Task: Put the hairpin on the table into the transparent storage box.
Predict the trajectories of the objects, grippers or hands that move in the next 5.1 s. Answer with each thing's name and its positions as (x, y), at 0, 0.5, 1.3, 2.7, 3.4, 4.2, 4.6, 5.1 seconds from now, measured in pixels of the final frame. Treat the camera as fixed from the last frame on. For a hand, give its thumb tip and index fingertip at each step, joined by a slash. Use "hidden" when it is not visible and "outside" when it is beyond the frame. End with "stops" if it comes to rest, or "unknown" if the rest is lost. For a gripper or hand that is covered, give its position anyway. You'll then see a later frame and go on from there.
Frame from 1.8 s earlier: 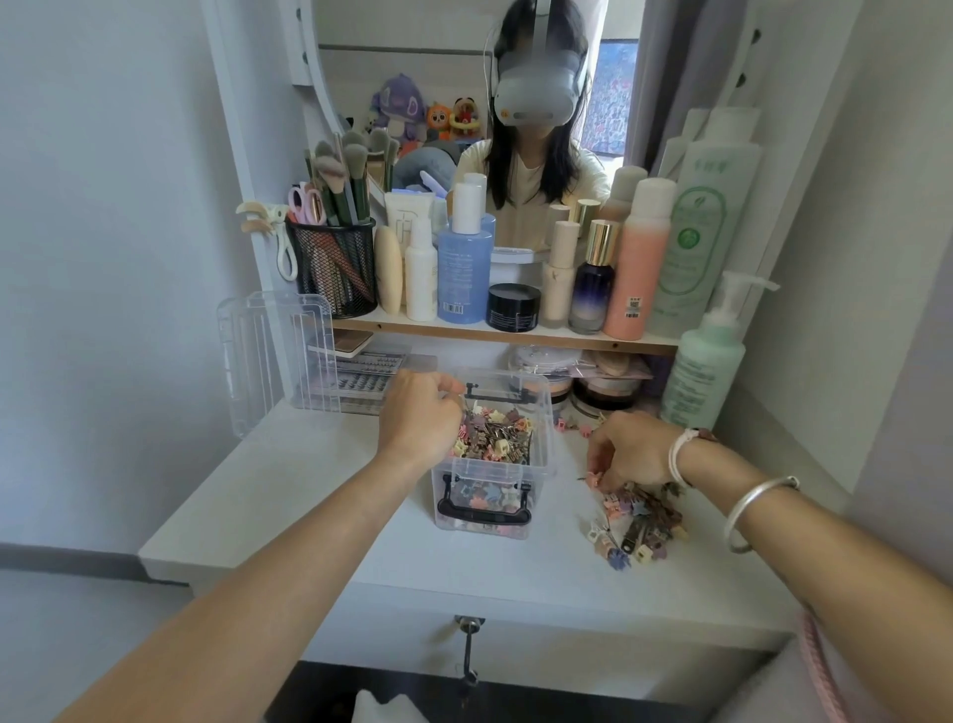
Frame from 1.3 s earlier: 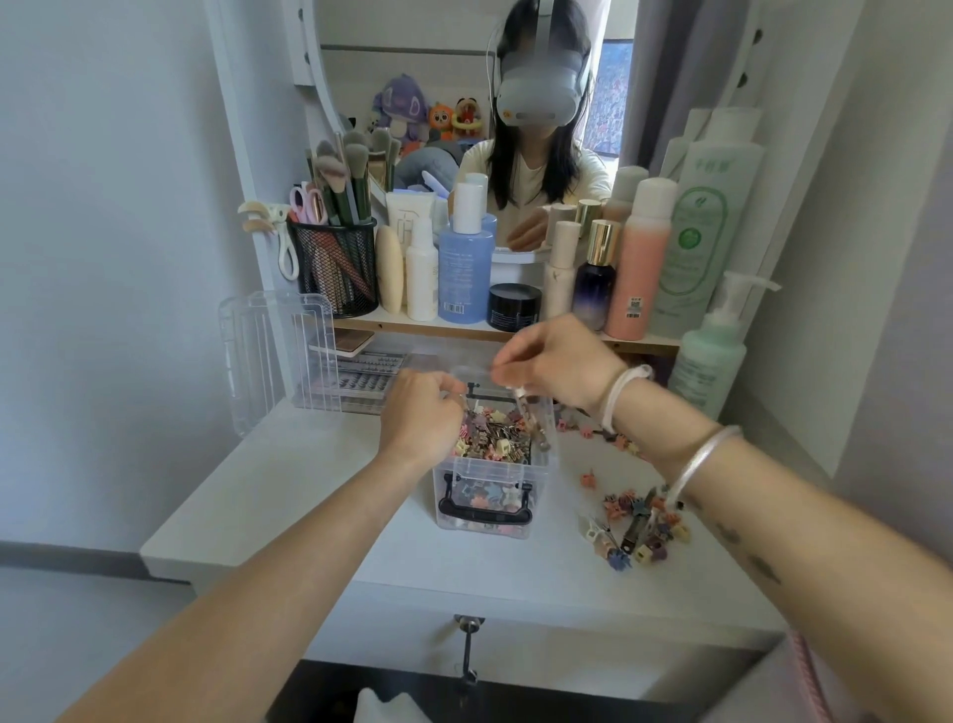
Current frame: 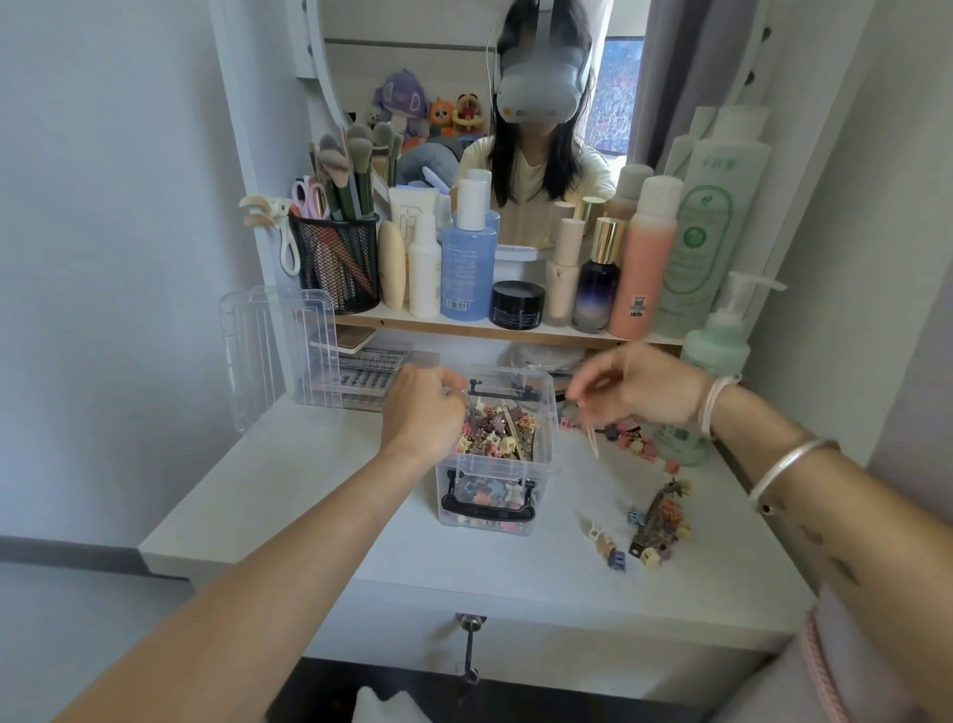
small black hairpin: hidden hidden hidden (580, 447) (575, 456) (571, 466) (565, 386) hidden
right hand: (579, 416)/(563, 403) (580, 391)/(565, 380) (538, 371)/(526, 362) (605, 441)/(584, 448) (536, 379)/(527, 369) (583, 466)/(571, 462) (565, 352)/(548, 349) (528, 365)/(520, 350)

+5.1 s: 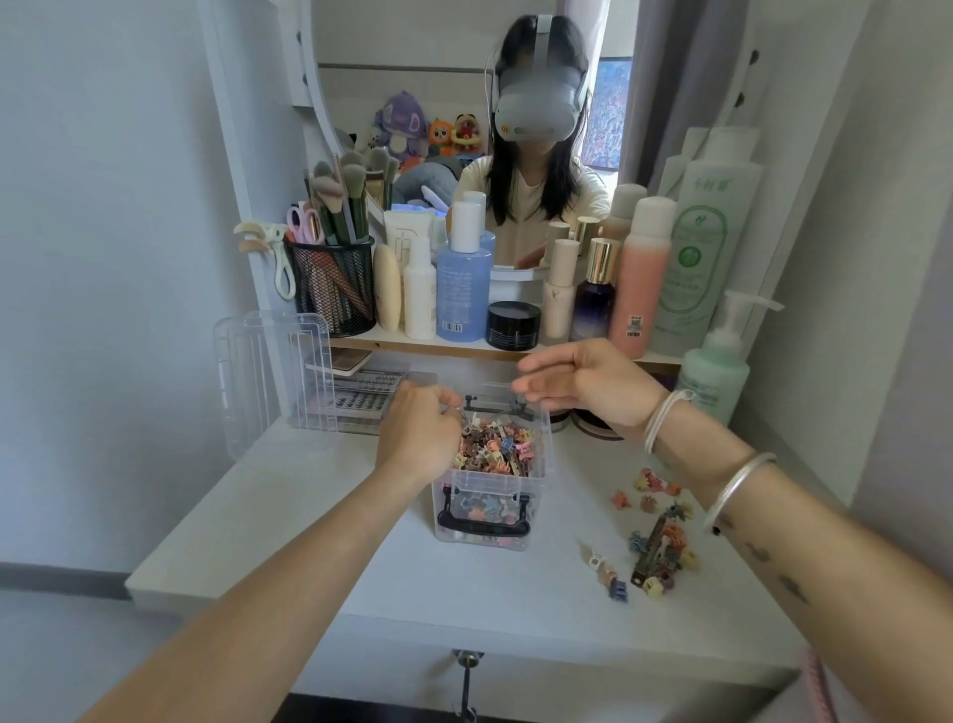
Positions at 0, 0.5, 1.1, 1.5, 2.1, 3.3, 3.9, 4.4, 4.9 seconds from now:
left hand: (443, 405)/(457, 397) (445, 404)/(458, 398) (459, 407)/(474, 403) (462, 411)/(481, 404) (468, 409)/(489, 408) (469, 397)/(483, 391) (468, 398)/(483, 398) (466, 403)/(485, 404) (462, 418)/(484, 415)
right hand: (524, 388)/(515, 373) (542, 400)/(548, 393) (603, 504)/(598, 493) (537, 398)/(530, 392) (660, 481)/(653, 485) (616, 449)/(617, 446) (618, 452)/(612, 454) (535, 390)/(529, 383) (688, 566)/(626, 520)

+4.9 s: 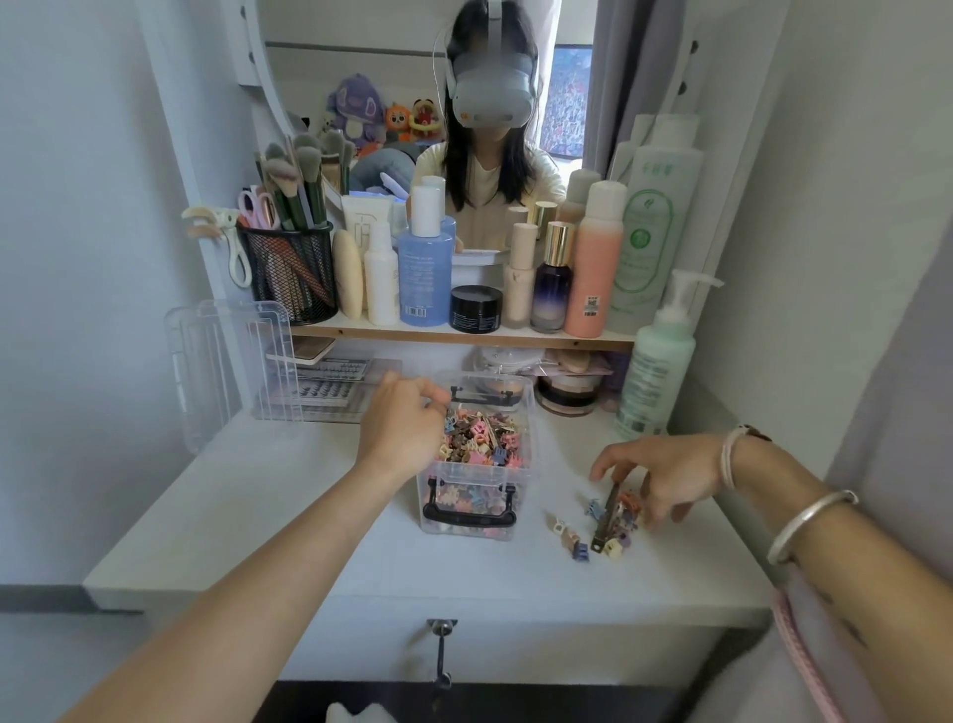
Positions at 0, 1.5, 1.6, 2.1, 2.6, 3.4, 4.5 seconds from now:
long metal hair clip: (606, 517) (606, 517) (606, 517) (602, 506) (600, 460) (475, 432) hidden
right hand: (644, 526)/(587, 489) (545, 387)/(542, 383) (542, 389)/(540, 385) (626, 472)/(595, 468) (598, 472)/(592, 474) (531, 530)/(535, 507) (579, 567)/(547, 532)

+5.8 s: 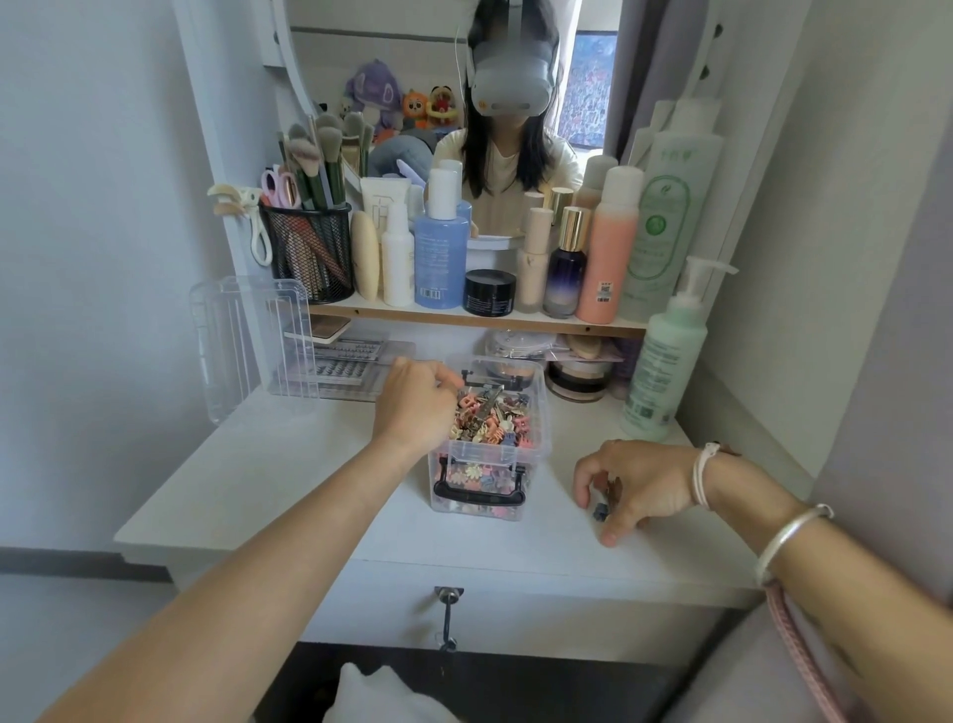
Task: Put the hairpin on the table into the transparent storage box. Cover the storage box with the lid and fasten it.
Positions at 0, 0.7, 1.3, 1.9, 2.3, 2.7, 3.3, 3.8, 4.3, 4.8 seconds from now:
transparent storage box with black latches: (487, 441) (487, 441) (487, 441) (484, 442) (408, 446) stops
transparent plastic lid: (253, 346) (253, 346) (253, 346) (253, 346) (253, 346) (250, 340) (253, 337) (315, 321) (369, 335) (394, 378)
small yellow claw clip: (624, 517) (624, 517) (624, 517) (474, 388) hidden hidden hidden hidden hidden hidden
left hand: (444, 379)/(467, 383) (443, 379)/(468, 384) (444, 380)/(469, 384) (439, 383)/(454, 373) (378, 378)/(404, 357) (262, 338)/(265, 299) (244, 352)/(199, 294) (293, 274)/(209, 214) (332, 321)/(353, 274) (334, 362)/(358, 333)
right hand: (598, 544)/(584, 513) (556, 400)/(558, 393) (562, 378)/(548, 374) (497, 387)/(485, 383) (435, 407)/(398, 416) (323, 335)/(298, 306) (283, 324)/(277, 278) (364, 288)/(338, 279) (394, 382)/(350, 355) (408, 389)/(410, 392)

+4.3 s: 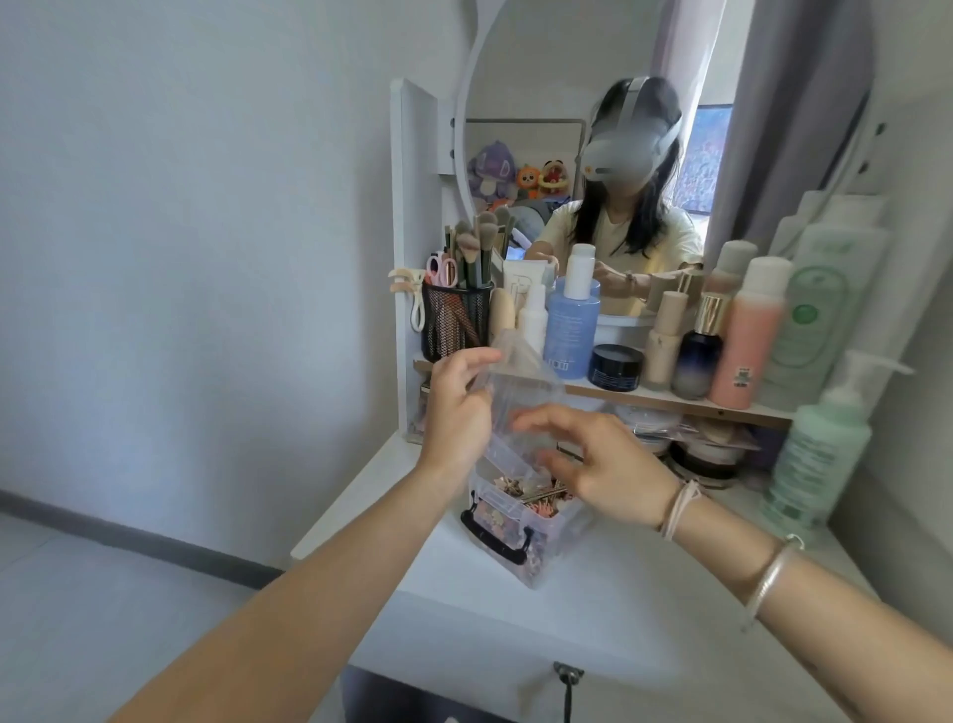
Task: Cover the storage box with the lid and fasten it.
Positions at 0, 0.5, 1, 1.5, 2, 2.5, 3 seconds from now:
transparent storage box with black latches: (526, 514) (526, 514) (526, 514) (481, 479) stops
transparent plastic lid: (517, 405) (531, 446) (539, 459) (489, 433) stops
left hand: (483, 389)/(508, 352) (476, 424)/(497, 399) (492, 435)/(506, 426) (444, 429)/(430, 393) (437, 427)/(416, 434) (430, 423)/(435, 429) (420, 414)/(422, 439)
right hand: (536, 452)/(499, 422) (554, 461)/(545, 461) (567, 518)/(545, 481) (461, 496)/(468, 460) (539, 425)/(549, 480) (548, 424)/(570, 451) (549, 420)/(565, 453)

